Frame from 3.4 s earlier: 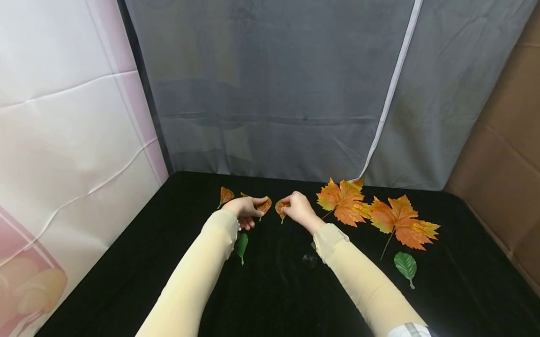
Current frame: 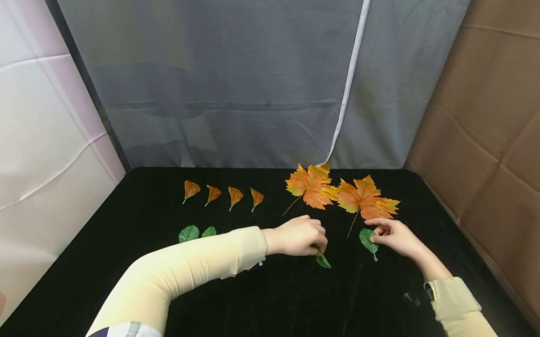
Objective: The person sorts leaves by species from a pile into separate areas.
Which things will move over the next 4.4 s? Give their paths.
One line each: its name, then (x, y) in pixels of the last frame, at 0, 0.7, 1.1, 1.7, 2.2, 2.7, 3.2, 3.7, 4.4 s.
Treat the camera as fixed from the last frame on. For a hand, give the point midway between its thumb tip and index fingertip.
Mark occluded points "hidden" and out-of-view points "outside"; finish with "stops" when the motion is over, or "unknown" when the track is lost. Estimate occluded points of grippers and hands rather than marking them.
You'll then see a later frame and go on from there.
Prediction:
narrow green leaf: (322, 260) (308, 231) (268, 214) (249, 221) (241, 230) (239, 235) stops
broad green leaf: (369, 241) (368, 240) (368, 240) (369, 240) (369, 240) (369, 239) (368, 239) (367, 240) (321, 229)
left hand: (308, 252) (291, 230) (261, 210) (237, 223) (230, 233) (228, 237) (229, 236) (228, 237) (227, 240)
right hand: (355, 229) (354, 230) (355, 230) (355, 231) (355, 231) (355, 231) (356, 231) (353, 231) (313, 224)

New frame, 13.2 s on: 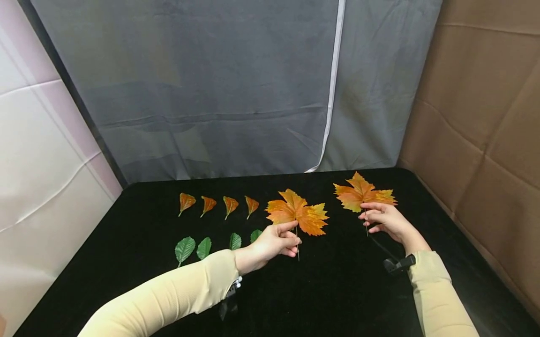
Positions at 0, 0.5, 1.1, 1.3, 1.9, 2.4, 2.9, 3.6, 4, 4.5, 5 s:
large orange maple leaf: hidden (297, 219) (304, 230) (306, 235) stops
large orange maple leaf: hidden (363, 194) (363, 194) (363, 194) (363, 194) (363, 194) (364, 193) (364, 193) (363, 190) (373, 210) (380, 230)

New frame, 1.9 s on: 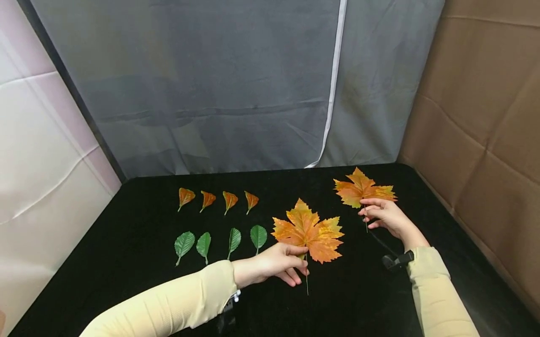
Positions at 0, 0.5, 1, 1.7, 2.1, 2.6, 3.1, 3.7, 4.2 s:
large orange maple leaf: (363, 190) (363, 190) (364, 189) (364, 189) (363, 186) (373, 206) (380, 226) stops
left hand: (296, 255) (296, 251) (301, 239) stops
right hand: (350, 205) (350, 206) (350, 204) (352, 203) (355, 199) (367, 219) (378, 244) (376, 250) (375, 253)

